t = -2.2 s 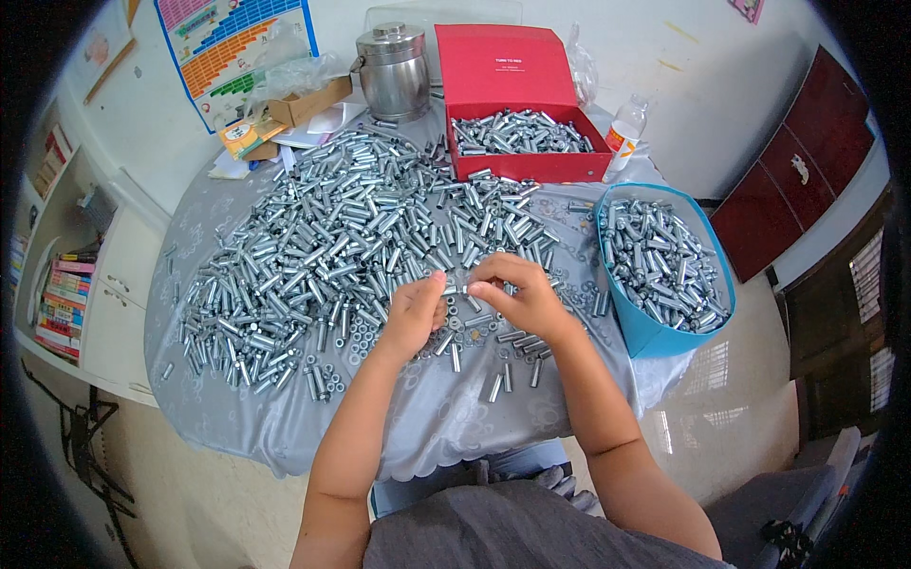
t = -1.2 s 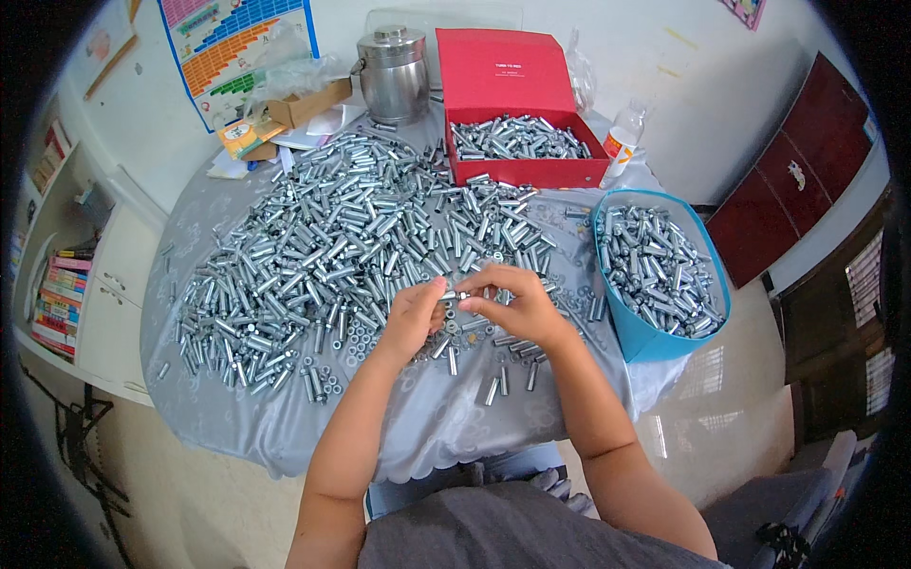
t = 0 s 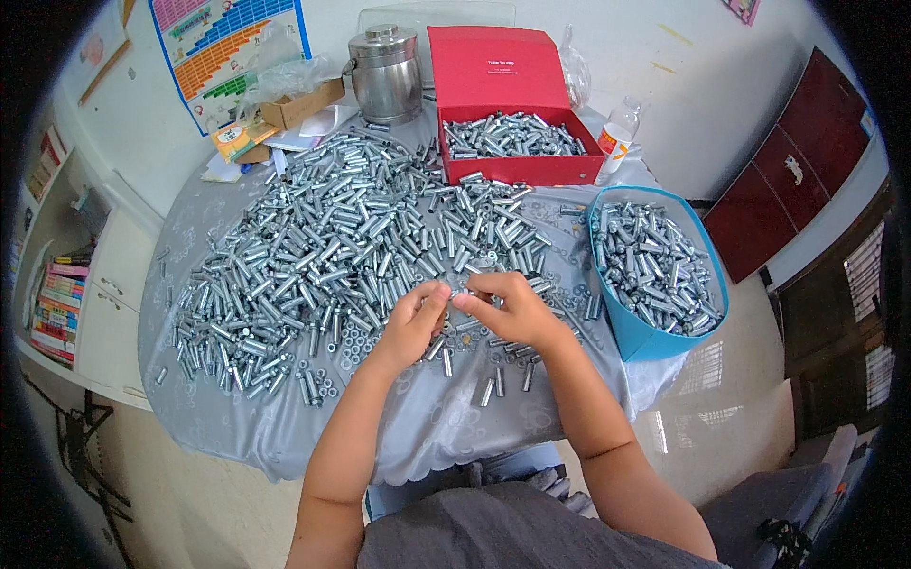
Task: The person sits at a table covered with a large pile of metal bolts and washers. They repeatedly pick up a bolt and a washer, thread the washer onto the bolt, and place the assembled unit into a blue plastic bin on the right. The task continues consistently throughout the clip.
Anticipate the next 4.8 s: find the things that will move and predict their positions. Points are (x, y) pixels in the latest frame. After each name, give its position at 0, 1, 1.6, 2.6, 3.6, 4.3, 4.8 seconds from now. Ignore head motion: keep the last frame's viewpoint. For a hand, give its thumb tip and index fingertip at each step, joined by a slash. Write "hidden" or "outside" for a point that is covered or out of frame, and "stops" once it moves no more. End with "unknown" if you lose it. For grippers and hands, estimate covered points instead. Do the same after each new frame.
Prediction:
silver expansion bolt: hidden hidden hidden hidden hidden (446, 259) (472, 286)
silver metal sleeve: hidden hidden hidden hidden hidden (400, 269) (440, 285)
left hand: (442, 285)/(445, 310) (446, 289)/(449, 300) (332, 246)/(363, 240) (431, 299)/(429, 278) (411, 272)/(409, 259) (406, 270)/(404, 257) (446, 281)/(451, 281)
right hand: (461, 301)/(473, 301) (462, 286)/(468, 293) (490, 253)/(488, 267) (466, 285)/(469, 271) (442, 243)/(446, 233) (444, 264)/(459, 260) (453, 300)/(456, 296)

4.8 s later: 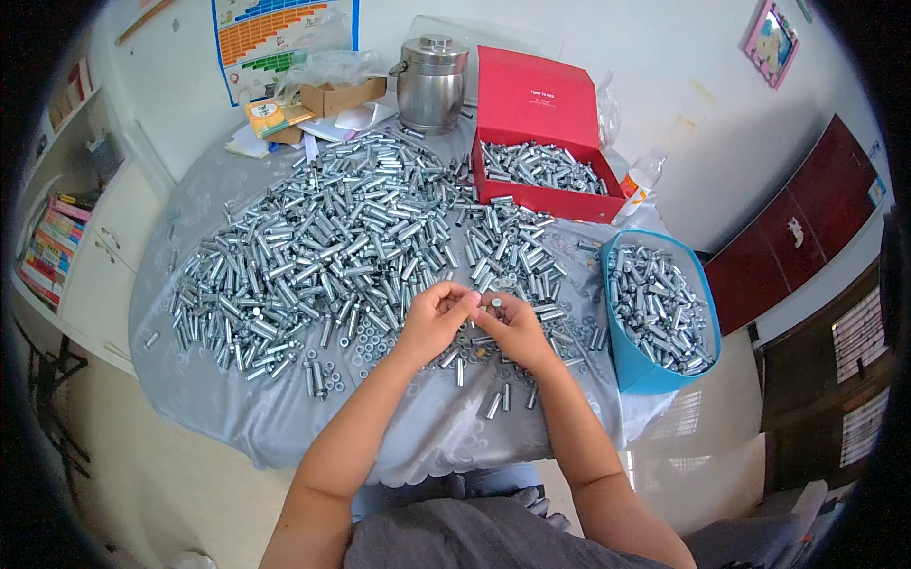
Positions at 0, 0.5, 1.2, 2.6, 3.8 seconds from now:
silver expansion bolt: (492, 303) (519, 281) (519, 283) (465, 296) (440, 286)
silver metal sleeve: (464, 297) (466, 294) (481, 309) hidden hidden
left hand: (470, 294)/(474, 295) (462, 299)/(460, 292) (476, 317)/(473, 302) (460, 294)/(459, 273) (435, 275)/(440, 292)
right hand: (474, 313)/(475, 310) (515, 285)/(512, 278) (526, 280)/(522, 278) (473, 318)/(473, 308) (519, 282)/(516, 291)

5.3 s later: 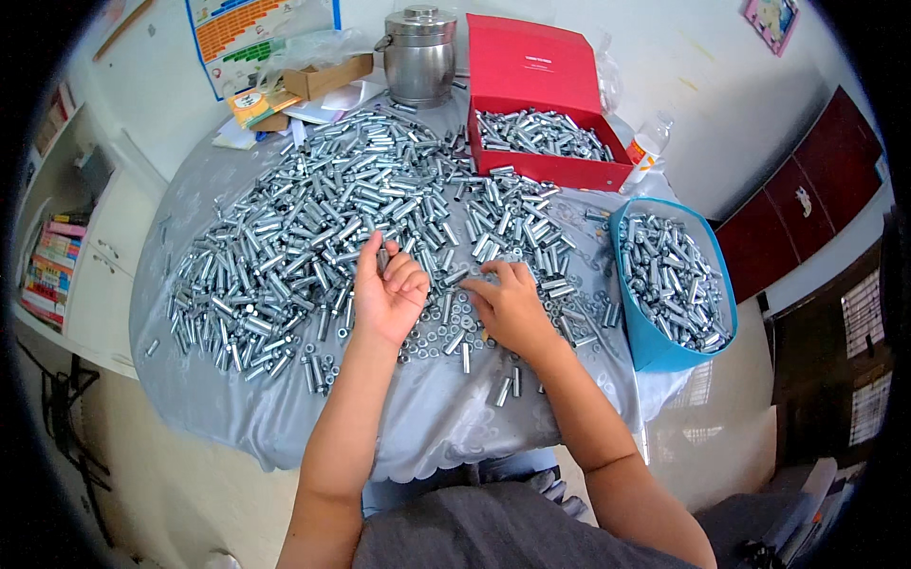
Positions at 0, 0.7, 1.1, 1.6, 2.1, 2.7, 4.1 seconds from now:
silver expansion bolt: (383, 259) (393, 252) (408, 251) (465, 273) (463, 280) (459, 271) (476, 286)
left hand: (374, 233)/(384, 252) (388, 234)/(396, 250) (403, 231)/(410, 248) (462, 266)/(465, 286) (466, 268)/(463, 287) (459, 257)/(464, 279) (476, 278)/(475, 298)
right hand: (478, 300)/(470, 284) (500, 293)/(490, 278) (506, 296)/(511, 283) (486, 276)/(485, 270) (480, 277)/(480, 275) (505, 274)/(503, 263) (488, 283)/(489, 278)

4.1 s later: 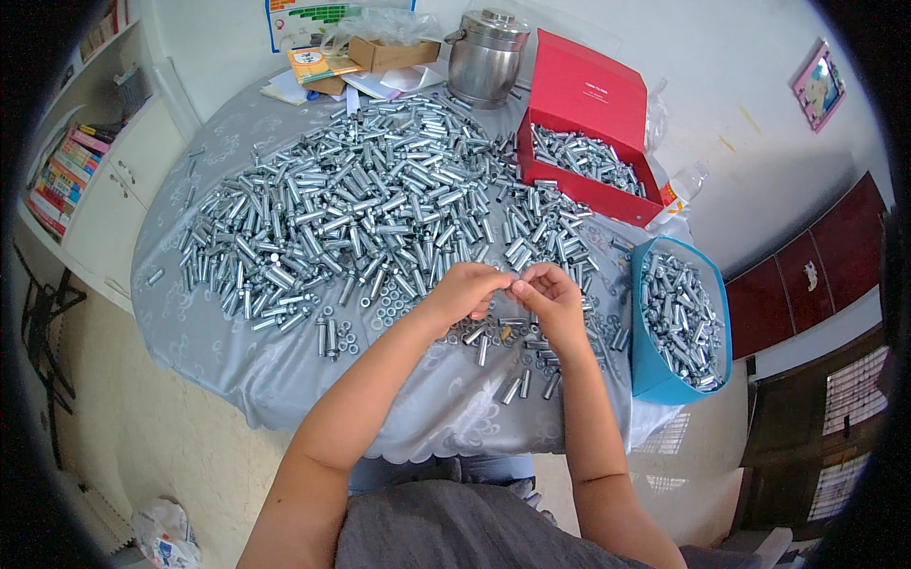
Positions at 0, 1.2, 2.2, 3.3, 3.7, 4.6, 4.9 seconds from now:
left hand: (509, 277)/(503, 296) (502, 267)/(500, 282) (495, 250)/(488, 293) (506, 254)/(491, 295) (504, 262)/(494, 298) (498, 265)/(488, 294) (499, 264)/(484, 295)
right hand: (519, 284)/(521, 279) (518, 281)/(515, 271) (505, 295)/(508, 281) (507, 309)/(520, 281) (500, 312)/(515, 294) (504, 304)/(516, 309) (503, 304)/(513, 317)

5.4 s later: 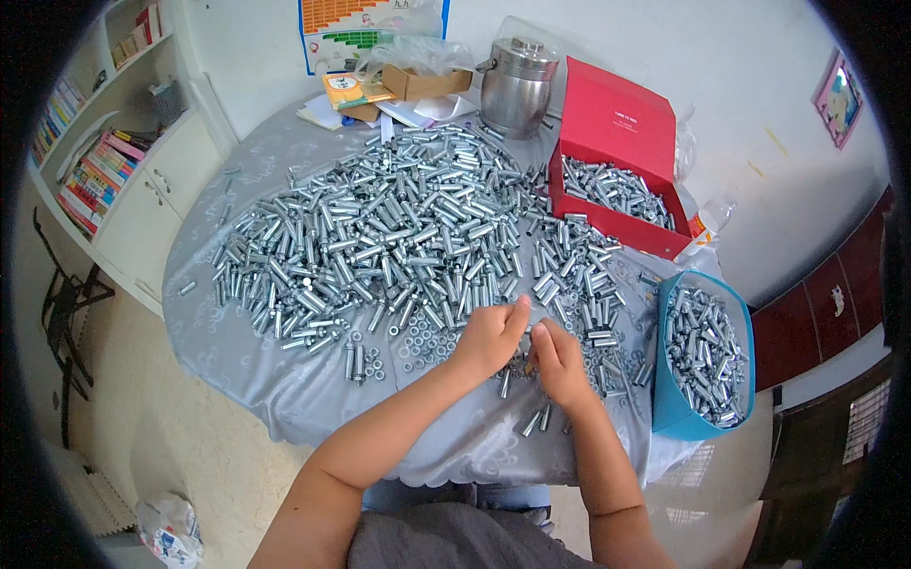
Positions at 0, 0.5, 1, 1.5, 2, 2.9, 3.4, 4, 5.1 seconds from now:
silver metal sleeve: hidden hidden hidden hidden hidden (535, 346) (599, 286) (594, 291) (573, 299)
silver metal sleeve: hidden hidden (499, 365) (499, 365) (499, 365) (505, 386) stops
left hand: (527, 302)/(512, 335) (542, 319)/(526, 322) (433, 236)/(470, 251) (438, 239)/(451, 248) (491, 274)/(483, 269) (496, 372)/(491, 356) (500, 293)/(494, 277) (528, 263)/(538, 251) (533, 311)/(533, 293)
right hand: (533, 329)/(535, 349) (574, 305)/(574, 338) (603, 295)/(601, 321) (587, 297)/(586, 321) (568, 298)/(567, 302) (542, 355)/(539, 338) (599, 290)/(601, 280) (602, 294)/(595, 290) (577, 304)/(581, 293)

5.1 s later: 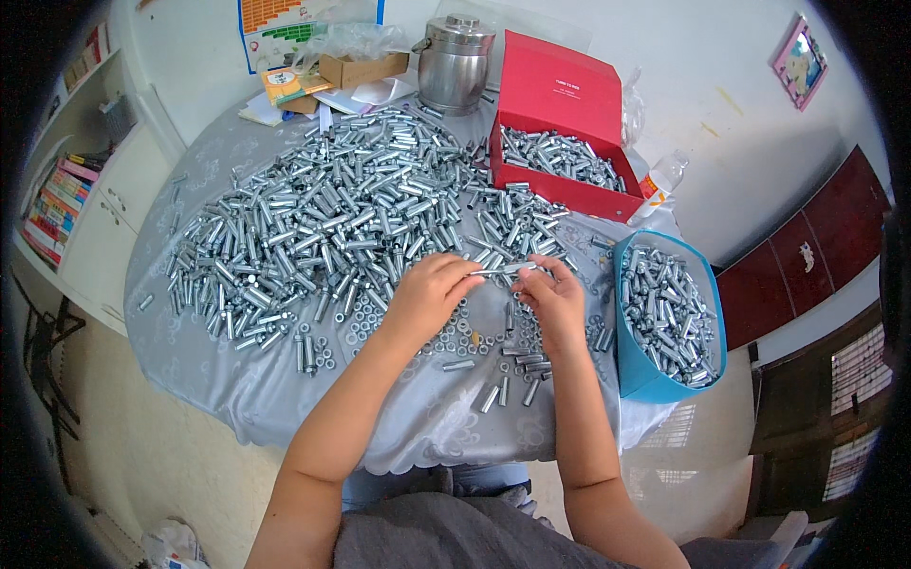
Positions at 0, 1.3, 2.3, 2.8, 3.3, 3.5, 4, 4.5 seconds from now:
silver expansion bolt: (487, 272) (436, 261) (479, 288) (478, 286) (476, 292) (478, 289) (484, 290) (456, 271)
left hand: (477, 283)/(476, 266) (435, 240)/(431, 279) (476, 273)/(463, 309) (475, 267)/(463, 307) (478, 276)/(462, 309) (478, 278)/(466, 308) (486, 270)/(478, 309) (457, 256)/(459, 276)
right hand: (523, 273)/(527, 262) (470, 327)/(470, 315) (498, 288)/(500, 280) (491, 288)/(490, 281) (491, 296)/(488, 287) (492, 291)/(487, 285) (495, 290)/(499, 276) (523, 275)/(521, 266)

